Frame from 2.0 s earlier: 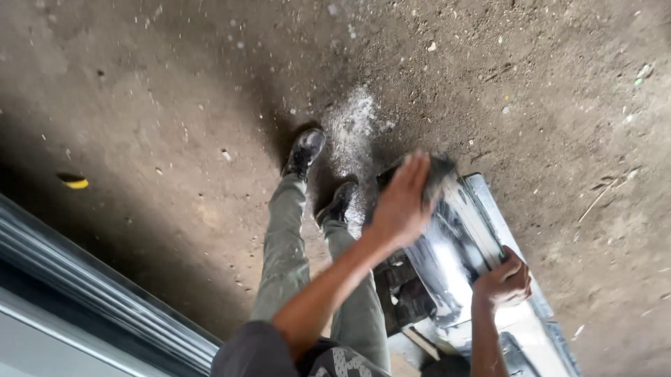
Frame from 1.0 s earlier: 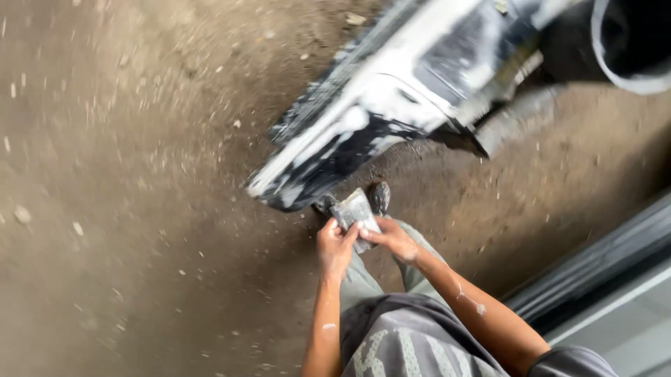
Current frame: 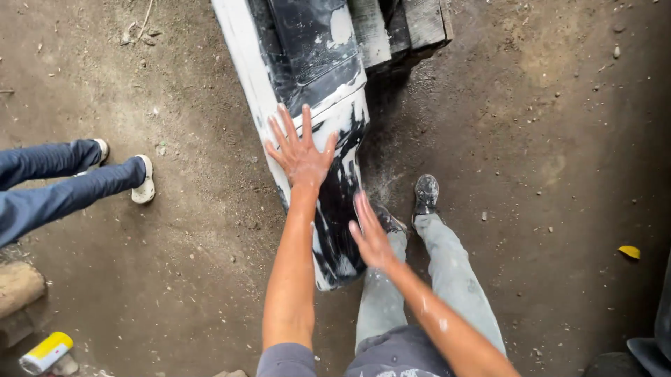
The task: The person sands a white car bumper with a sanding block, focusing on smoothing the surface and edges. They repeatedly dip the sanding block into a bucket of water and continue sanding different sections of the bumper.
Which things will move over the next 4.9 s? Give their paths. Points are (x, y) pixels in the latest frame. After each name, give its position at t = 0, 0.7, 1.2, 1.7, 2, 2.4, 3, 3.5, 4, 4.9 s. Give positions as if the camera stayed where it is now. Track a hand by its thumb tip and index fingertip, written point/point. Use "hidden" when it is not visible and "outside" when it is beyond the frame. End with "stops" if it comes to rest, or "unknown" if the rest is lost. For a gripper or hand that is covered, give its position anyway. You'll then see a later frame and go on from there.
gray sanding block wrapped in sandpaper: (390, 196) (365, 176) (373, 211) (379, 178) (389, 184) (365, 171) (358, 169) (364, 198) (364, 185) (364, 197)
right hand: (352, 225)/(360, 196) (357, 188)/(367, 166) (364, 211)/(373, 191) (369, 180)/(369, 166) (397, 191)/(406, 172) (360, 171)/(366, 156) (353, 169)/(366, 157) (357, 203)/(372, 184) (360, 185)/(369, 175) (359, 198)/(369, 181)

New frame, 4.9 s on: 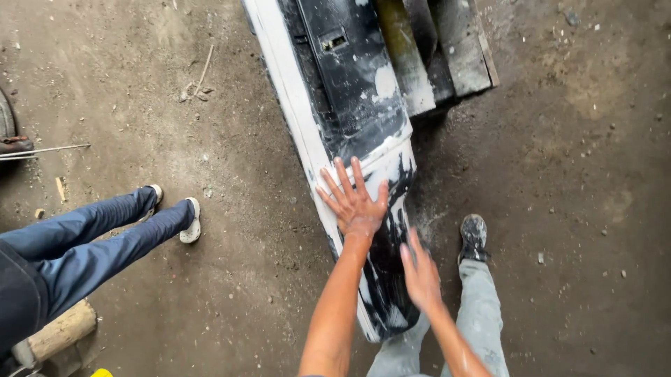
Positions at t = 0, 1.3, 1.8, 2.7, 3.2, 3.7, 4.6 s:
gray sanding block wrapped in sandpaper: (410, 247) (406, 216) (415, 264) (404, 211) (415, 259) (411, 249) (412, 193)
right hand: (405, 248)/(414, 229) (403, 223)/(409, 210) (407, 254)/(415, 236) (401, 217)/(409, 203) (407, 258)/(415, 238) (405, 258)/(416, 240) (406, 191)/(418, 177)

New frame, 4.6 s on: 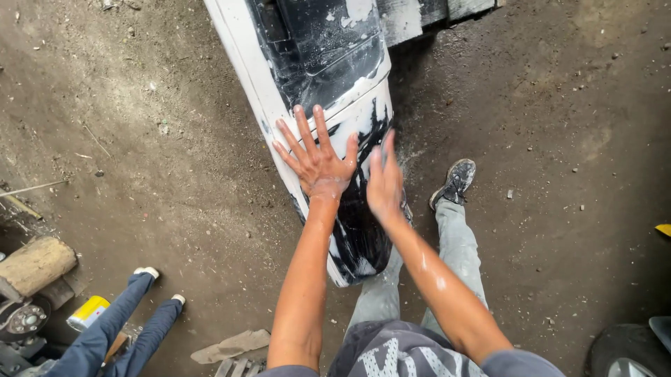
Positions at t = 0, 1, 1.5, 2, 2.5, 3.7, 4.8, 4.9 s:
gray sanding block wrapped in sandpaper: (384, 152) (398, 96) (382, 60) (384, 45) (420, 55) (390, 41) (387, 27) (387, 39)
right hand: (377, 151)/(392, 131) (389, 100)/(397, 81) (371, 60)/(384, 39) (373, 49)/(388, 38) (427, 25)/(413, 35) (387, 53)/(395, 26) (381, 31)/(394, 22) (387, 54)/(395, 37)

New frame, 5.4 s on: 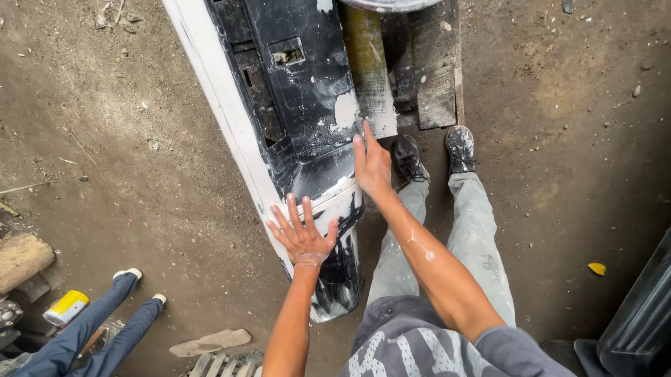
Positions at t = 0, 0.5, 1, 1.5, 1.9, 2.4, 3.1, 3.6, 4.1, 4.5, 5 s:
gray sanding block wrapped in sandpaper: (363, 136) (405, 138) (400, 141) (380, 137) (401, 143) (363, 140) (353, 168) (361, 152) (370, 139) (354, 158) (355, 134)
right hand: (357, 144)/(369, 128) (409, 137)/(395, 140) (395, 155)/(402, 137) (383, 163)/(381, 143) (406, 147)/(407, 141) (362, 168)/(369, 135) (349, 175)/(369, 145) (356, 167)/(372, 143) (367, 139)/(376, 130) (354, 180)/(370, 148) (349, 154)/(371, 128)

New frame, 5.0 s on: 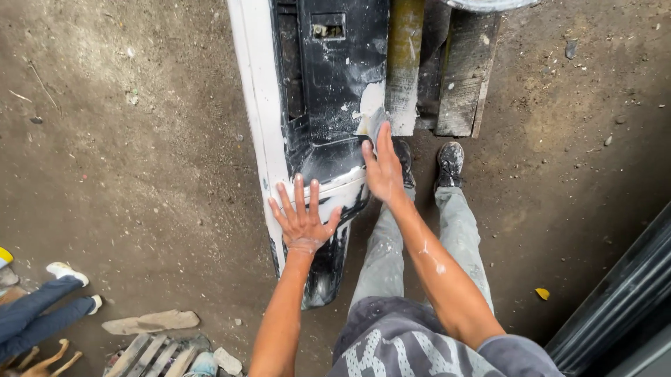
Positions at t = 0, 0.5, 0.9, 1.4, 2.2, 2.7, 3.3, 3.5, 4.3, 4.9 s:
gray sanding block wrapped in sandpaper: (374, 128) (422, 137) outside outside outside outside outside outside (365, 225) (376, 235)
black bucket with wire handle: (488, 4) (488, 4) (488, 4) (488, 4) outside outside outside stops
left hand: (337, 206)/(313, 180) (337, 206)/(313, 179) (337, 203)/(307, 177) outside (508, 10)/(490, 3) outside (415, 61)/(438, 75) (379, 153)/(380, 155) (374, 248)/(376, 216) (368, 232)/(366, 246)
right hand: (366, 147)/(389, 126) (422, 136)/(414, 128) outside outside outside outside outside outside (364, 227)/(355, 220) (258, 187)/(259, 160)

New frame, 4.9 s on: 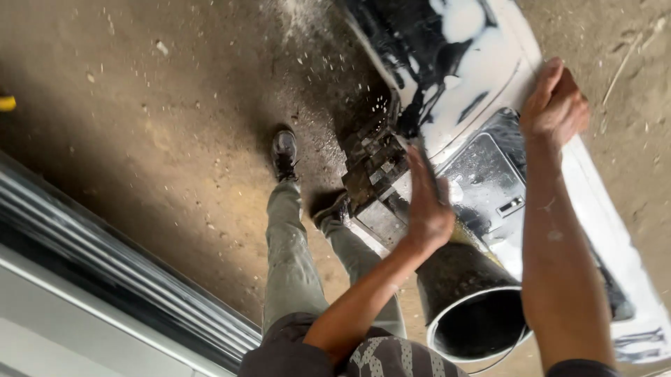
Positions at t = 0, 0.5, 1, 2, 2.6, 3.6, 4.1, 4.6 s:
gray sanding block wrapped in sandpaper: (430, 173) (407, 143) (410, 158) (406, 164) (403, 148) (426, 168) (391, 125) (421, 154)
left hand: (441, 170)/(415, 138) (416, 136)/(385, 131) (425, 164)/(395, 146) (413, 167)/(394, 158) (398, 144)/(419, 139) (441, 166)/(407, 154) (418, 131)/(401, 128) (435, 156)/(407, 145)
right hand: (552, 65)/(542, 74) (562, 62)/(552, 75) (570, 57)/(565, 59) (590, 60)/(602, 54) (584, 50)/(593, 55) (565, 47)/(562, 53) (567, 50)/(553, 66) (562, 52)/(556, 62)

